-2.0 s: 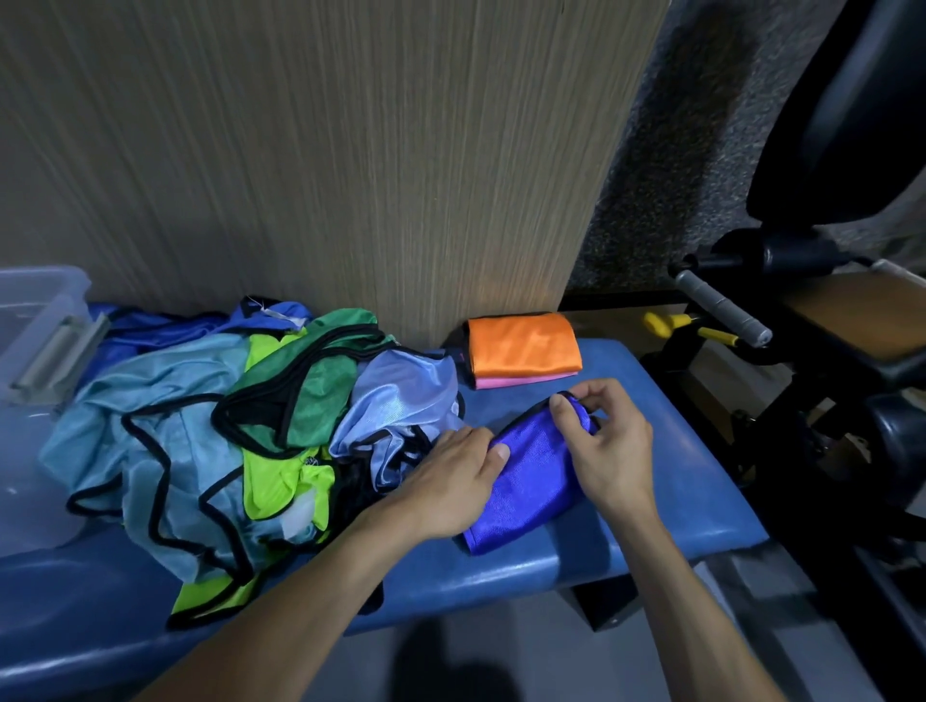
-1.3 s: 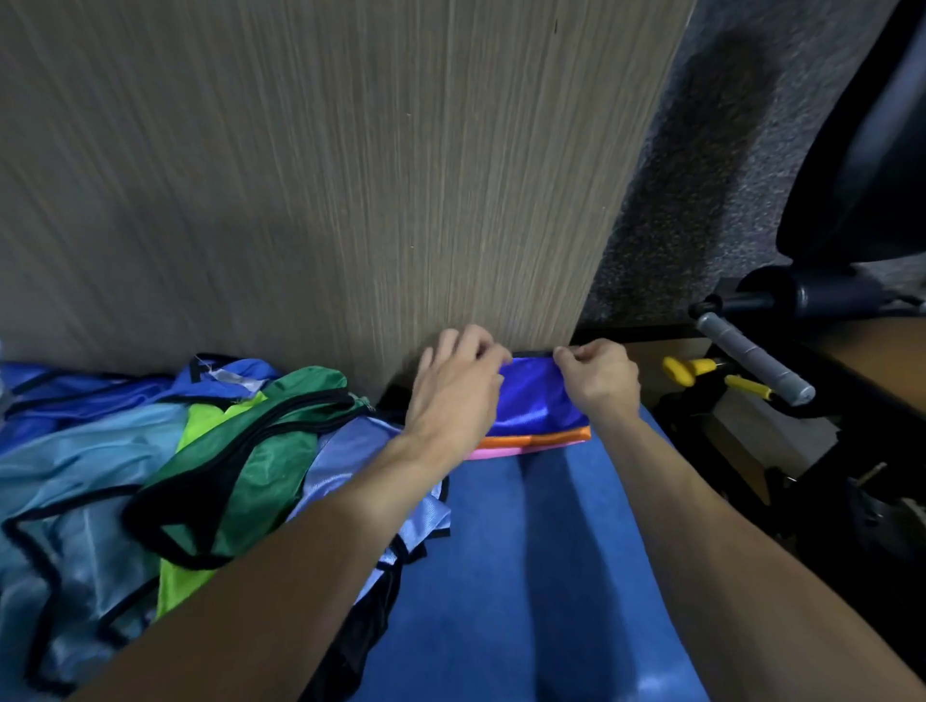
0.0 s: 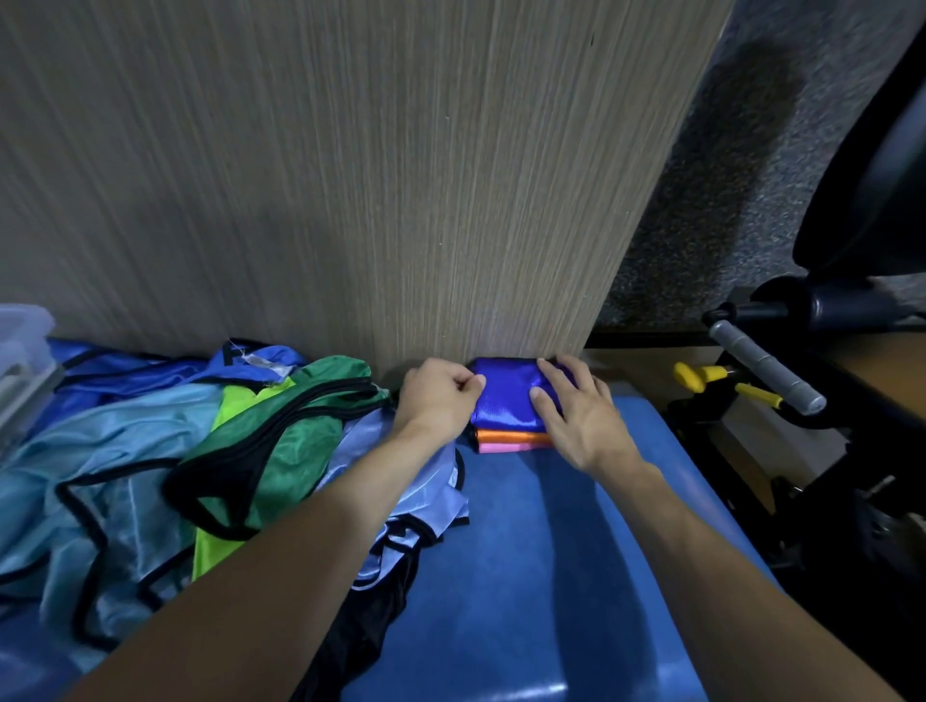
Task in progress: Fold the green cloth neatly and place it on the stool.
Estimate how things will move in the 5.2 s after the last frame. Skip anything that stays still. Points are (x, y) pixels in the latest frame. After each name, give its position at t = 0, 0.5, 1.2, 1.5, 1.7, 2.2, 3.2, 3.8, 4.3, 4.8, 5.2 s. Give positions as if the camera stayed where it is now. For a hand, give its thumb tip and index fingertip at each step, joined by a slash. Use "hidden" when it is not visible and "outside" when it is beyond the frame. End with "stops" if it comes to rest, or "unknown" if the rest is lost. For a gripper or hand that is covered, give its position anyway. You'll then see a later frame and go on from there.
purple satin cloth: (511, 394) (518, 460) stops
green cloth with black trim: (275, 441) (275, 441) (304, 424) (263, 454) (263, 519) (245, 529) (128, 560) outside outside hidden (307, 630)
left hand: (477, 375)/(475, 395) (415, 387)/(426, 376) (242, 392)/(245, 404) (89, 362)/(163, 392) (114, 418)/(178, 468) (116, 501)/(142, 469) unknown
right hand: (537, 387)/(543, 361) (532, 394)/(542, 355) (339, 533)/(347, 464) (346, 516)/(322, 446) (305, 500)/(326, 439) (283, 426)/(212, 403) unknown

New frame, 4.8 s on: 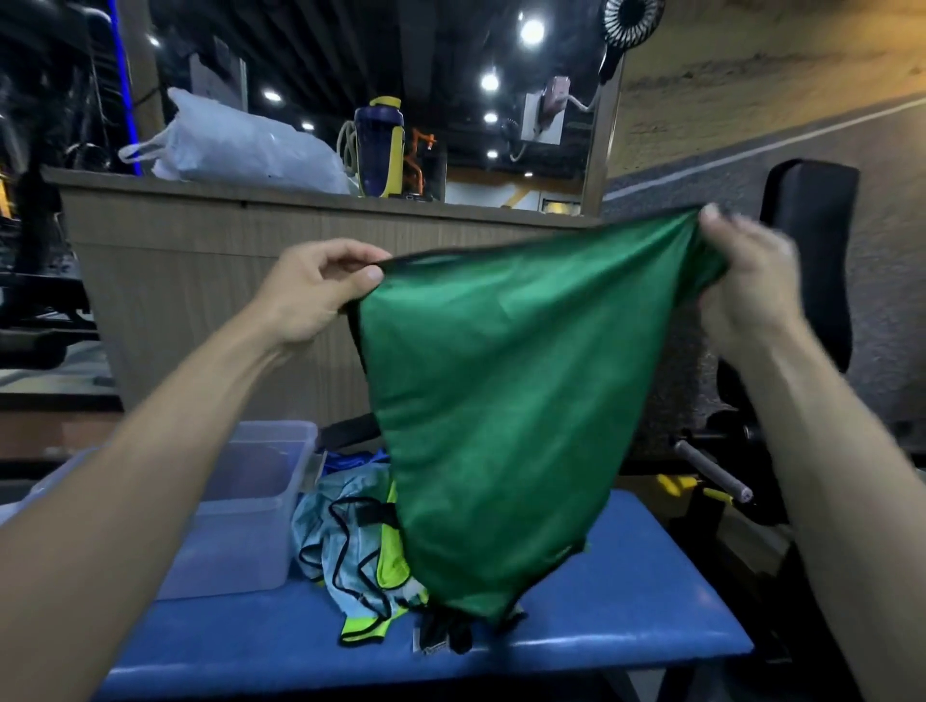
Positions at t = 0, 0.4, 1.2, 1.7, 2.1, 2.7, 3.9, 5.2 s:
green cloth with black trim: (506, 405) (504, 490) (457, 516) (450, 553) (483, 563) (458, 586) (454, 578) (562, 533)
left hand: (381, 279)/(388, 263) (353, 305)/(357, 302) (362, 347)/(370, 347) (389, 394)/(392, 397) (486, 405)/(487, 389) (483, 416)/(475, 422) (463, 428)/(477, 415) (467, 455)/(474, 439)
right hand: (690, 213)/(683, 219) (619, 358)/(620, 359) (614, 420)/(610, 419) (568, 438)/(575, 452) (495, 408)/(502, 417) (498, 423)/(480, 413) (488, 426)/(470, 407) (569, 374)/(520, 345)

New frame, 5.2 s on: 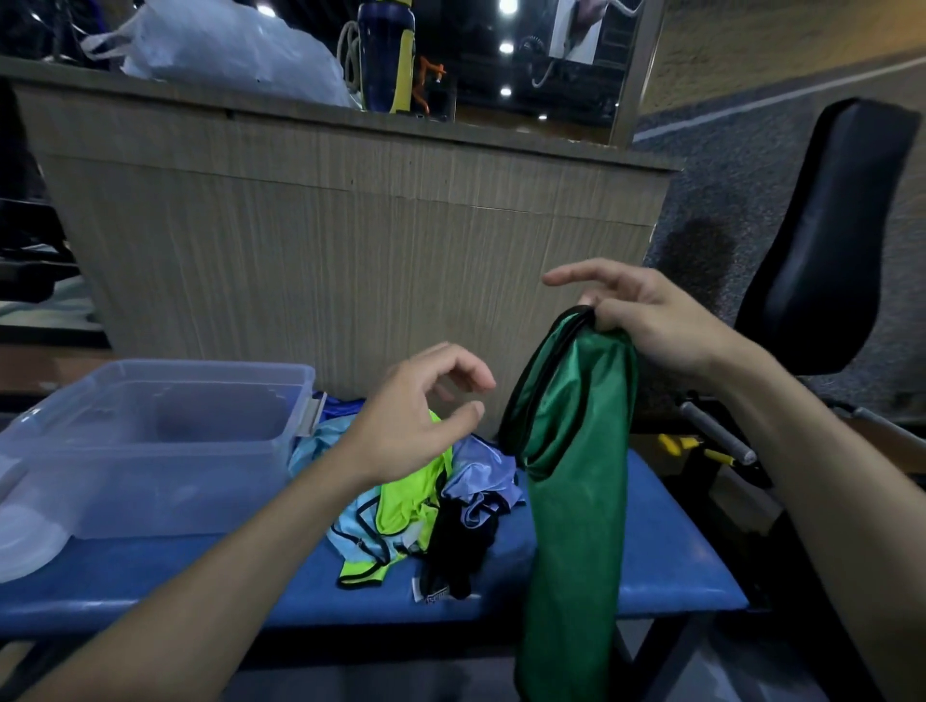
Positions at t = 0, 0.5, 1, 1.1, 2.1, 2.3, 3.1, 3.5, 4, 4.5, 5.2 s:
green cloth with black trim: (579, 492) (590, 508) (565, 494) (551, 493) (534, 546) (623, 560) (471, 484) (490, 486) (479, 483) (484, 484) (474, 486)
left hand: (480, 406)/(489, 389) (530, 450)/(509, 420) (490, 374)/(502, 355) (492, 322)/(506, 313) (598, 373)/(573, 396) (676, 411)/(648, 435) (362, 420)/(363, 441) (454, 463)/(460, 450) (561, 530)/(568, 516) (569, 524)/(572, 522) (564, 522)/(572, 518)
right hand: (598, 322)/(545, 286) (613, 313)/(560, 276) (643, 326)/(601, 292) (627, 356)/(599, 328) (640, 435)/(668, 446) (756, 465)/(779, 476) (417, 396)/(411, 403) (486, 423)/(484, 408) (635, 546)/(644, 529) (671, 475)/(670, 487) (643, 492)/(632, 473)

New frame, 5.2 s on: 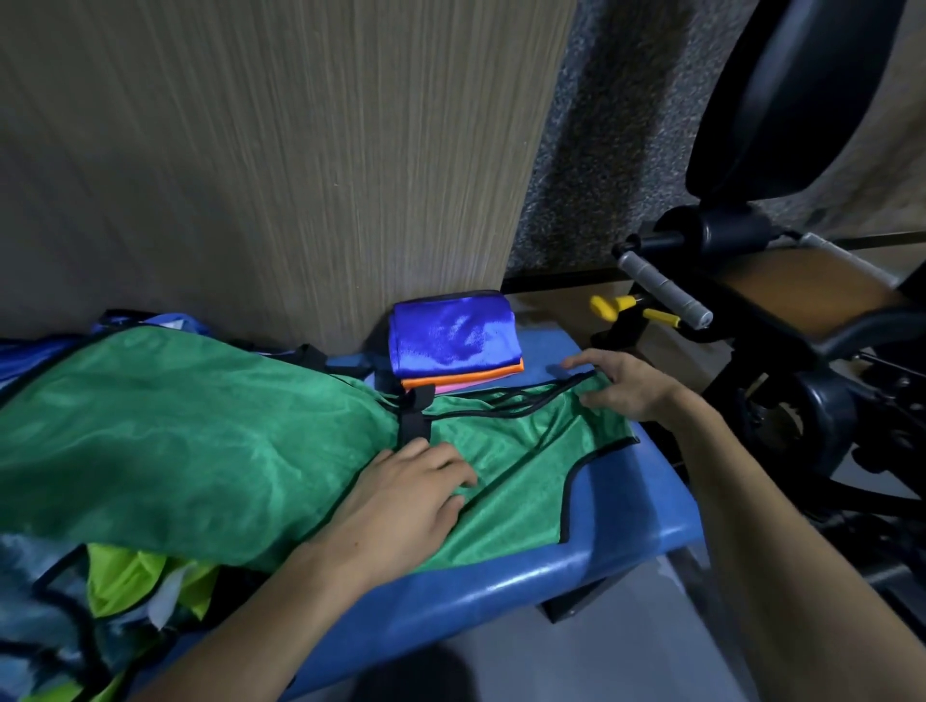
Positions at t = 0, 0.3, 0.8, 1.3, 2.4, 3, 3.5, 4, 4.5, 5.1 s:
green cloth with black trim: (318, 449) (314, 448) (316, 451) (317, 453) (413, 499) (437, 499) (425, 498) (429, 500) (511, 509) (503, 542)
left hand: (464, 491)/(478, 478) (467, 497)/(479, 478) (453, 451)/(448, 459) (449, 454)/(444, 393) (575, 546)/(556, 507) (543, 466)/(542, 432) (575, 442)/(563, 441) (582, 462)/(588, 428) (625, 560)/(623, 486) (433, 497)/(430, 449)
right hand: (580, 402)/(565, 377) (601, 377)/(610, 395) (609, 369)/(615, 389) (622, 377)/(625, 388) (725, 422)/(718, 442) (759, 456)/(741, 469) (757, 441)/(742, 453) (757, 436)/(746, 451) (881, 400)/(883, 437) (548, 340)/(549, 360)

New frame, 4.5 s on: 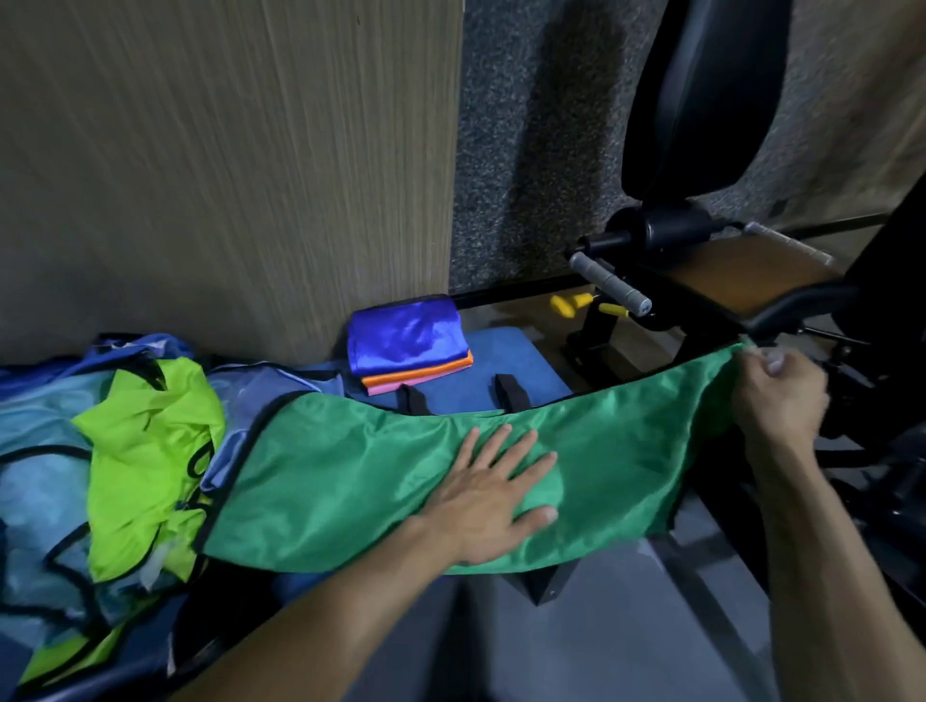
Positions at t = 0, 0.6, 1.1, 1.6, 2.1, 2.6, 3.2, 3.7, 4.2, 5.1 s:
green cloth with black trim: (456, 478) (439, 498) (417, 501) (416, 503) (427, 490) (424, 489) (419, 488) (430, 486) (472, 477) (409, 485)
left hand: (552, 510)/(553, 450) (381, 467)/(384, 432) (302, 402)/(312, 416) (343, 422)/(336, 396) (316, 426)/(349, 388) (341, 405)/(331, 415) (323, 400)/(326, 393) (450, 484)/(442, 423) (497, 499)/(484, 425) (377, 390)/(385, 422)
right hand: (754, 352)/(755, 383) (458, 323)/(461, 339) (335, 397)/(329, 418) (419, 439)/(407, 433) (489, 417)/(496, 409) (495, 419)/(497, 412) (485, 419)/(491, 398) (501, 436)/(523, 462) (557, 399)/(563, 421) (362, 449)/(371, 403)

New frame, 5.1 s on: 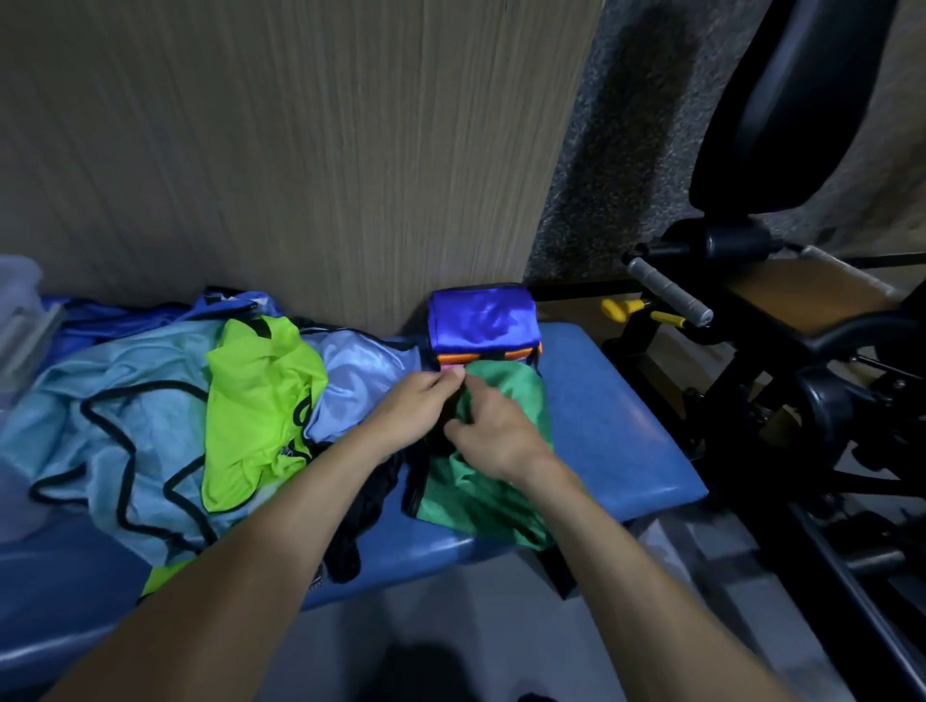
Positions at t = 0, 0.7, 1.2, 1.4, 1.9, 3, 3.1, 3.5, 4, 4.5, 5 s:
green cloth with black trim: (489, 460) (488, 445) (488, 441) (484, 444) (484, 447) (509, 475) (507, 450) (508, 446) (500, 443) stops
left hand: (469, 366)/(464, 399) (470, 380)/(465, 375) (465, 415)/(464, 354) (444, 414)/(462, 361) (463, 557)/(488, 475) (470, 391)/(459, 415) (460, 374)/(453, 405) (513, 424)/(520, 405) (509, 494)/(532, 477) (505, 501)/(518, 492) (456, 471)/(447, 478)
right hand: (451, 421)/(456, 379) (462, 534)/(456, 475) (476, 512)/(471, 494) (464, 556)/(460, 498) (517, 544)/(499, 500) (532, 458)/(550, 425) (546, 444)/(565, 403) (559, 486)/(539, 463) (556, 557)/(532, 531) (530, 469)/(552, 488) (524, 472)/(526, 474)

